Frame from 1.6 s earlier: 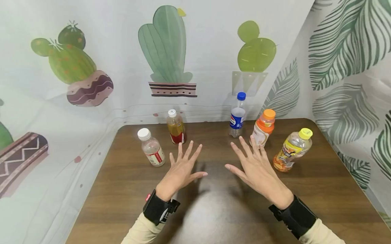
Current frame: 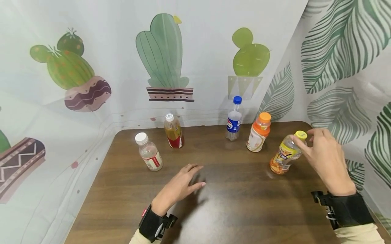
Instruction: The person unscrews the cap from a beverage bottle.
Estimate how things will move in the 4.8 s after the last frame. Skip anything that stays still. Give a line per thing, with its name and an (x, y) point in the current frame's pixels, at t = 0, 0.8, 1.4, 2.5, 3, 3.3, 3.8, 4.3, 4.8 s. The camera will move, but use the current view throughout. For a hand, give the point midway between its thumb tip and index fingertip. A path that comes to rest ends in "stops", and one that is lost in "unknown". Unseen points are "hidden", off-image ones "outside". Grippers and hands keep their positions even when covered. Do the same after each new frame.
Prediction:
yellow-label iced tea bottle: (287, 153) (266, 154) (221, 174) (210, 172) stops
yellow bottle cap: (301, 136) (281, 135) (231, 152) (222, 151) (221, 153) (221, 155) (228, 156) (225, 153) (223, 154)
left hand: (201, 175) (207, 174) (212, 175) stops
right hand: (297, 137) (274, 138) (226, 156) (218, 153) (215, 156) (216, 158) (222, 158) (219, 155) (217, 157)

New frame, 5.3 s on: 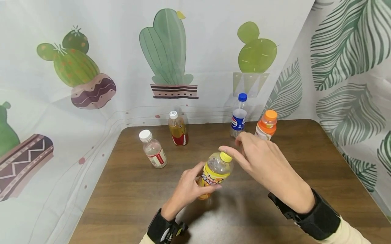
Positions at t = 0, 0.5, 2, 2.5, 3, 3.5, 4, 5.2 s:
right hand: (226, 151) (228, 156) (221, 151) (226, 155) (224, 153) (222, 156) (222, 159) (226, 152)

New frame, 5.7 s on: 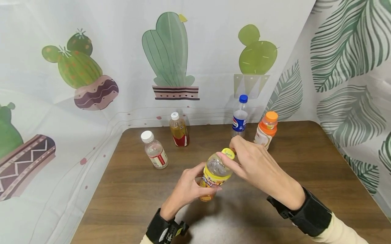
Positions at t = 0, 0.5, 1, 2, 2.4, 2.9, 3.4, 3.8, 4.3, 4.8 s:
yellow bottle cap: (228, 154) (229, 158) (236, 155) (230, 154) (227, 154) (233, 156) (231, 156) (228, 157) (230, 155) (271, 152)
right hand: (224, 156) (225, 159) (230, 155) (224, 155) (221, 156) (229, 159) (228, 159) (224, 160) (227, 157) (263, 152)

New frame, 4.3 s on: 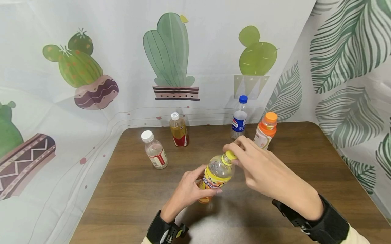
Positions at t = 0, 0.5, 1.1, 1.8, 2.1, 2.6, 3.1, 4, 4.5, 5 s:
yellow-label iced tea bottle: (216, 176) (214, 176) (212, 175) (209, 173) (208, 172) (209, 172) (212, 173) (225, 170) (275, 143) (302, 140)
yellow bottle cap: (230, 155) (271, 152) (299, 173) (298, 180) stops
left hand: (216, 180) (213, 179) (212, 179) (210, 177) (209, 176) (210, 174) (214, 174) (214, 172) (209, 172) (208, 172)
right hand: (227, 157) (262, 153) (296, 172) (295, 181) (295, 180) (262, 157) (216, 165) (226, 160) (279, 136) (308, 130)

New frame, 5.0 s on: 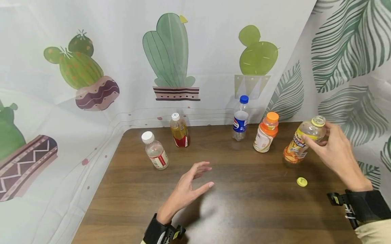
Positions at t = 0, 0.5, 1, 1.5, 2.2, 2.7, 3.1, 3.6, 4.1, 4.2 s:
orange and white bottle: (266, 133) (266, 133) (266, 133) (266, 133) (266, 133) (264, 133) (263, 133) (251, 137) (230, 159) (226, 165)
orange bottle cap: (272, 117) (272, 117) (272, 117) (272, 117) (272, 117) (272, 117) (271, 117) (261, 118) (237, 138) (232, 144)
right hand: (310, 130) (310, 135) (310, 135) (319, 128) (276, 119) (268, 122) (266, 123) (255, 125) (231, 145) (226, 151)

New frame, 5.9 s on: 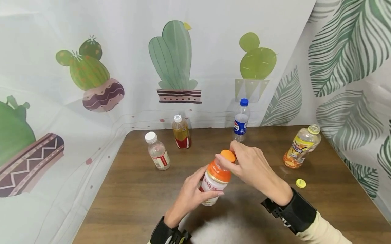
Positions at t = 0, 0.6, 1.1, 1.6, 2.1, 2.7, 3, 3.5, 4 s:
orange and white bottle: (216, 179) (216, 186) (215, 178) (215, 175) (215, 171) (214, 176) stops
right hand: (223, 158) (220, 165) (226, 150) (227, 156) (226, 155) (222, 159) (221, 162) (229, 155) (228, 168)

